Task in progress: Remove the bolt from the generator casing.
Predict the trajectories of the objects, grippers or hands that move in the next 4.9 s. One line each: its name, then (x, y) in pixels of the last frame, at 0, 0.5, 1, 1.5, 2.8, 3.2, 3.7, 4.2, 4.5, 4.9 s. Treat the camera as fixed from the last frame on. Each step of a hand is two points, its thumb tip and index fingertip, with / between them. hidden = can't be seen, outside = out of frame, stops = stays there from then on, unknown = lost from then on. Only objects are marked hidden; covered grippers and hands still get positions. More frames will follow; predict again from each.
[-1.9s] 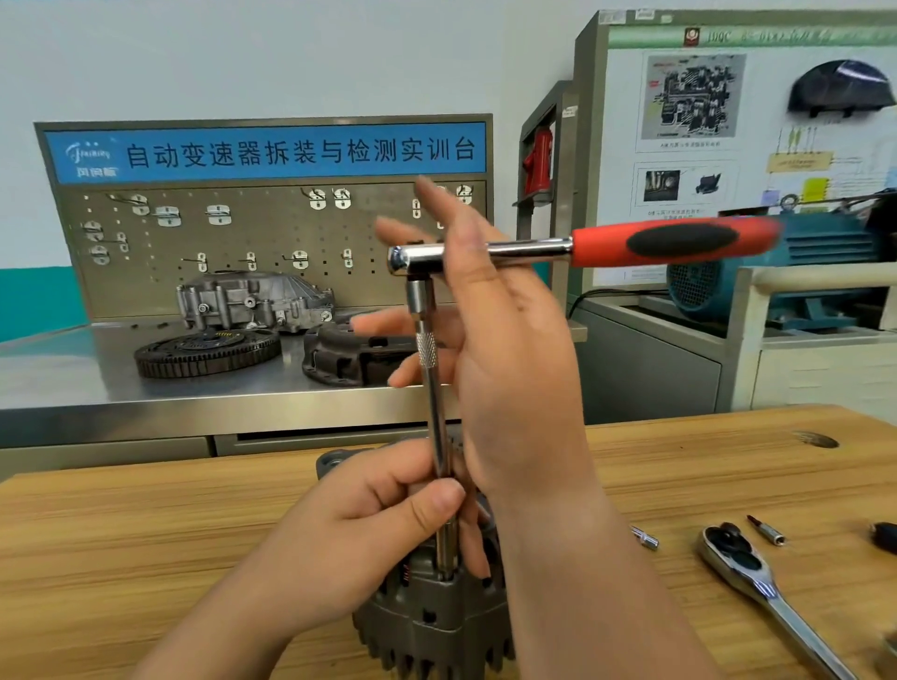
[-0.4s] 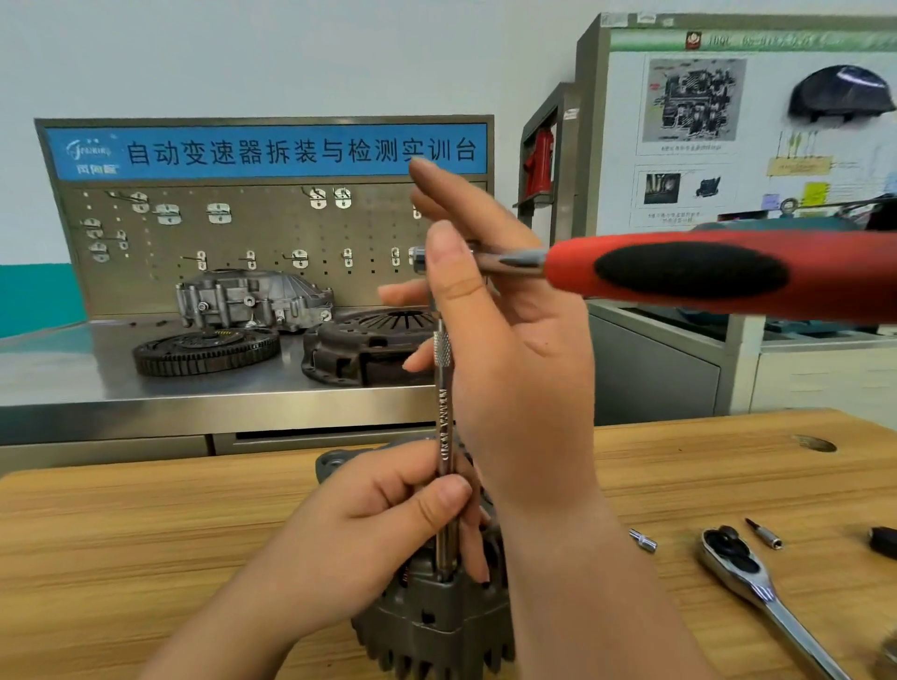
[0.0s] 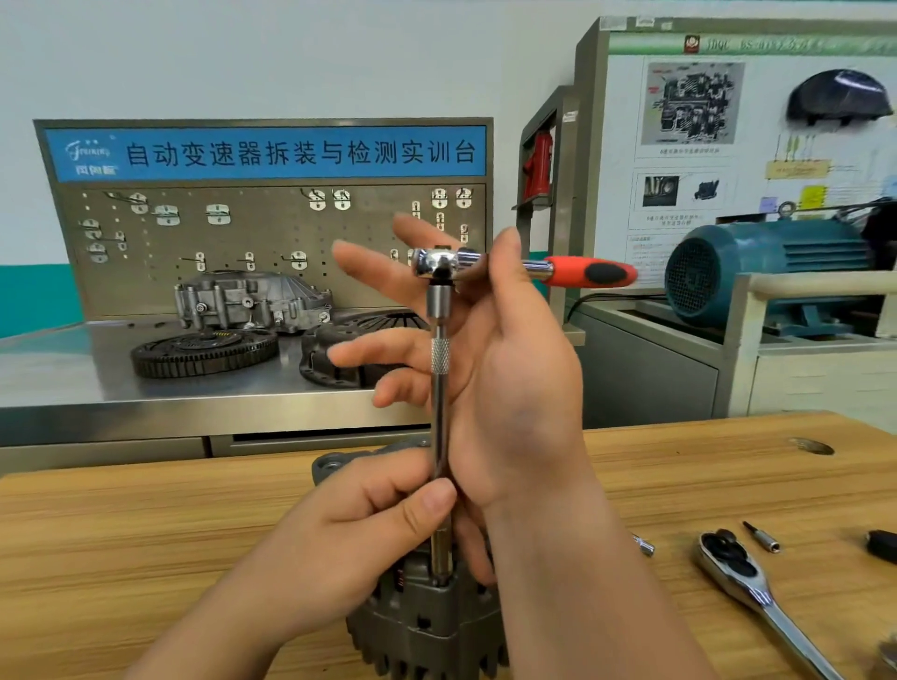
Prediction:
red-handled ratchet wrench with extension and socket: (540, 268) (577, 268) (511, 269) (561, 256) (546, 257) (539, 265) (543, 257) (533, 254) (570, 264) (533, 255)
left hand: (462, 468)/(487, 501) (467, 473)/(491, 489) (470, 482)/(504, 476) (470, 482)/(498, 475) (469, 469)/(494, 496) (467, 470)/(488, 494) (475, 483)/(491, 495) (478, 482)/(495, 489) (465, 471)/(490, 487) (474, 484)/(497, 477)
right hand: (499, 227)/(379, 216) (490, 217)/(423, 178) (426, 230)/(393, 150) (453, 216)/(399, 168) (459, 216)/(382, 198) (479, 220)/(383, 212) (438, 221)/(397, 162) (419, 233)/(395, 167) (494, 208)/(402, 198) (422, 227)/(395, 145)

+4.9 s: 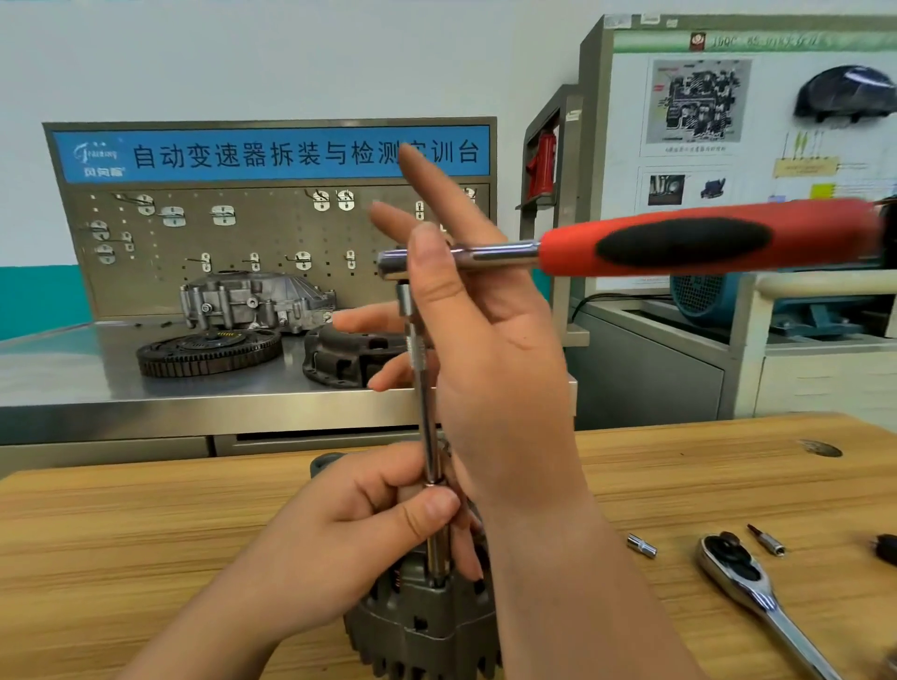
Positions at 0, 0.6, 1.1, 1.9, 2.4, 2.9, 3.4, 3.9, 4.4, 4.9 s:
red-handled ratchet wrench with extension and socket: (527, 254) (536, 249) (532, 277) (545, 254) (548, 270) (553, 256) (544, 262) (471, 255) (538, 251) (506, 269)
left hand: (468, 484)/(493, 478) (459, 472)/(487, 484) (463, 472)/(485, 498) (467, 483)/(484, 486) (463, 472)/(488, 499) (454, 469)/(486, 494) (460, 474)/(485, 482) (464, 484)/(502, 495) (463, 477)/(492, 483) (460, 472)/(487, 495)
right hand: (414, 227)/(387, 144) (425, 226)/(378, 159) (495, 228)/(388, 233) (435, 221)/(384, 170) (478, 219)/(393, 212) (454, 221)/(385, 185) (489, 224)/(357, 252) (385, 230)/(360, 201) (421, 227)/(374, 208) (457, 229)/(382, 240)

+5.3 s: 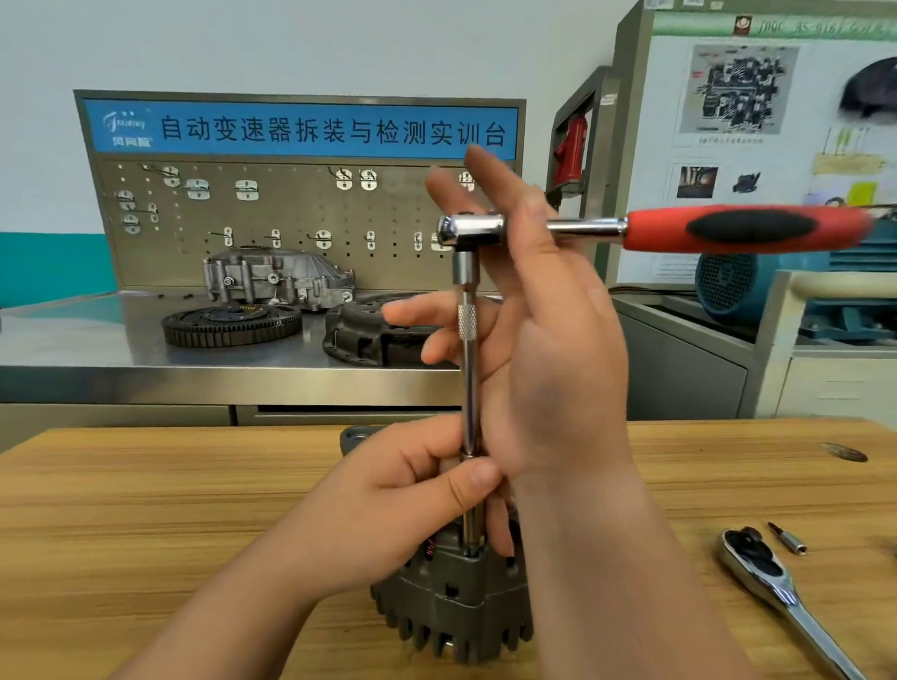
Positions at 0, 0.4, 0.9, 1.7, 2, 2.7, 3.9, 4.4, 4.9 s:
red-handled ratchet wrench with extension and socket: (608, 229) (606, 224) (591, 243) (591, 221) (620, 258) (612, 232) (611, 249) (608, 234) (568, 222)
left hand: (511, 462)/(527, 469) (512, 458)/(533, 475) (508, 450)/(531, 468) (507, 453)/(527, 456) (509, 451)/(527, 469) (512, 460)/(528, 460) (507, 456)/(526, 466) (500, 445)/(523, 459) (506, 450)/(523, 460)
right hand: (512, 186)/(451, 156) (482, 195)/(449, 134) (534, 197)/(435, 199) (504, 195)/(484, 130) (561, 205)/(481, 203) (524, 199)/(470, 167) (538, 200)/(476, 184) (511, 198)/(462, 159) (489, 202)/(465, 137)

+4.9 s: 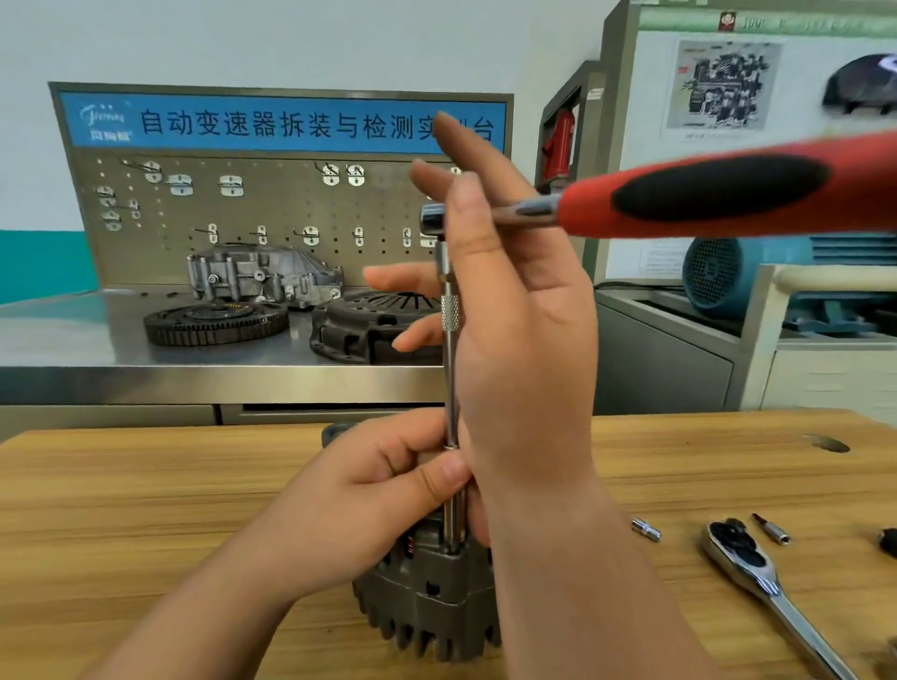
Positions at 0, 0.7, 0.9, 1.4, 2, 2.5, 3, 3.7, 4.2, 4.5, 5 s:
red-handled ratchet wrench with extension and socket: (545, 210) (560, 205) (597, 224) (550, 200) (497, 201) (563, 237) (593, 228) (606, 238) (596, 216) (600, 223) (543, 194)
left hand: (485, 445)/(504, 455) (485, 450)/(508, 464) (471, 442)/(497, 459) (480, 453)/(500, 448) (484, 453)/(502, 467) (479, 454)/(493, 471) (471, 440)/(494, 469) (469, 450)/(501, 463) (479, 446)/(499, 454) (483, 450)/(502, 456) (466, 453)/(489, 450)
right hand: (463, 190)/(438, 121) (471, 187)/(435, 129) (520, 187)/(445, 165) (463, 186)/(439, 124) (435, 201)/(407, 155) (509, 194)/(426, 190) (511, 185)/(446, 173) (530, 183)/(449, 168) (492, 180)/(428, 146) (504, 178)/(437, 158) (447, 194)/(433, 140)

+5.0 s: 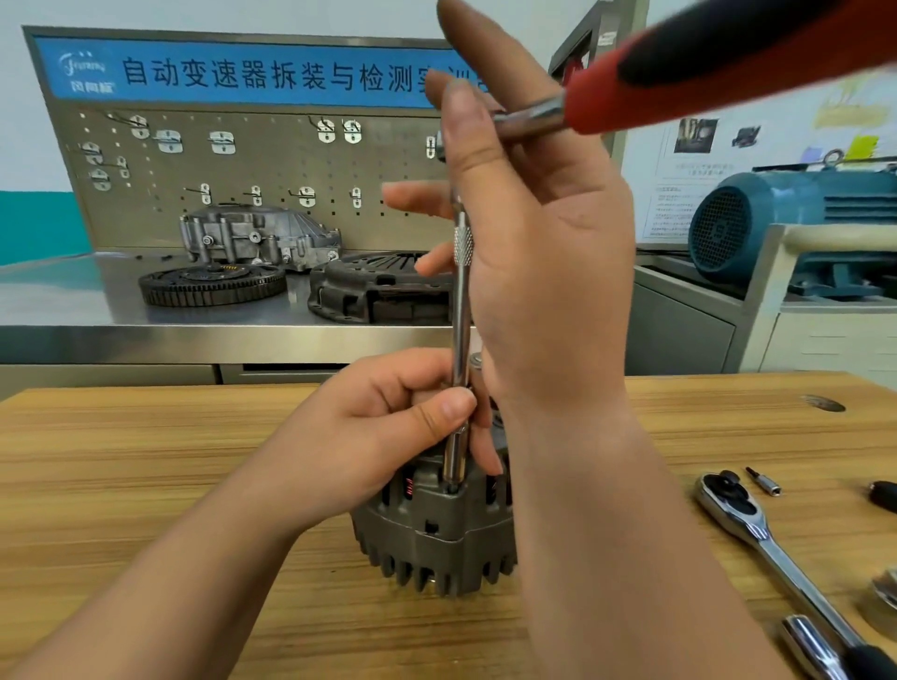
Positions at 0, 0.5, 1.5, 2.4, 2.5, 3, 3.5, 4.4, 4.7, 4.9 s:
red-handled ratchet wrench with extension and socket: (551, 114) (586, 148) (581, 124) (610, 164) (604, 132) (597, 159) (602, 139) (576, 139) (599, 132) (564, 163)
left hand: (466, 396)/(489, 396) (462, 400)/(490, 430) (480, 393)/(492, 407) (477, 388)/(494, 404) (466, 394)/(496, 395) (479, 382)/(493, 413) (476, 384)/(497, 402) (465, 397)/(487, 422) (484, 394)/(488, 425) (481, 393)/(490, 428)
right hand: (447, 111)/(432, 52) (507, 100)/(405, 101) (467, 108)/(420, 67) (530, 114)/(450, 106) (494, 105)/(450, 67) (523, 111)/(427, 107) (499, 109)/(443, 69) (483, 111)/(413, 81) (490, 101)/(427, 56) (519, 111)/(417, 114)

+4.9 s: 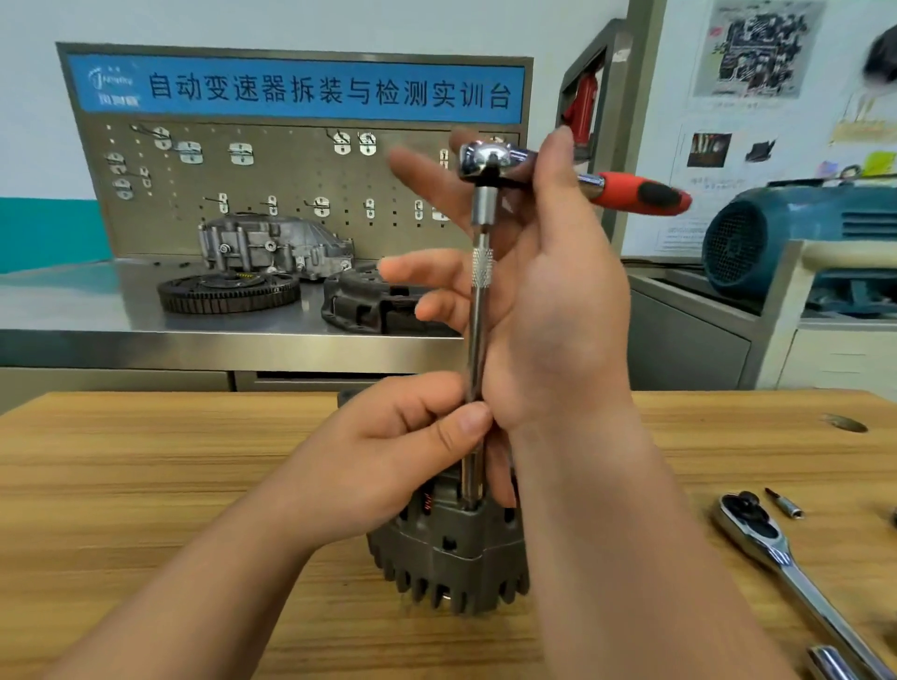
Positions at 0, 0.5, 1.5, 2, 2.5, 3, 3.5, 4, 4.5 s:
red-handled ratchet wrench with extension and socket: (590, 185) (607, 185) (580, 148) (632, 157) (596, 176) (644, 167) (595, 156) (597, 154) (627, 171)
left hand: (503, 411)/(510, 445) (506, 400)/(527, 431) (509, 406)/(526, 414) (503, 399)/(512, 422) (502, 393)/(522, 442) (500, 387)/(521, 440) (489, 405)/(511, 452) (499, 411)/(521, 423) (506, 402)/(519, 415)
right hand: (546, 134)/(445, 136) (556, 133)/(447, 118) (474, 127)/(441, 57) (527, 122)/(439, 101) (547, 126)/(435, 114) (549, 117)/(451, 75) (487, 129)/(448, 66) (470, 137)/(438, 85) (547, 120)/(461, 97)

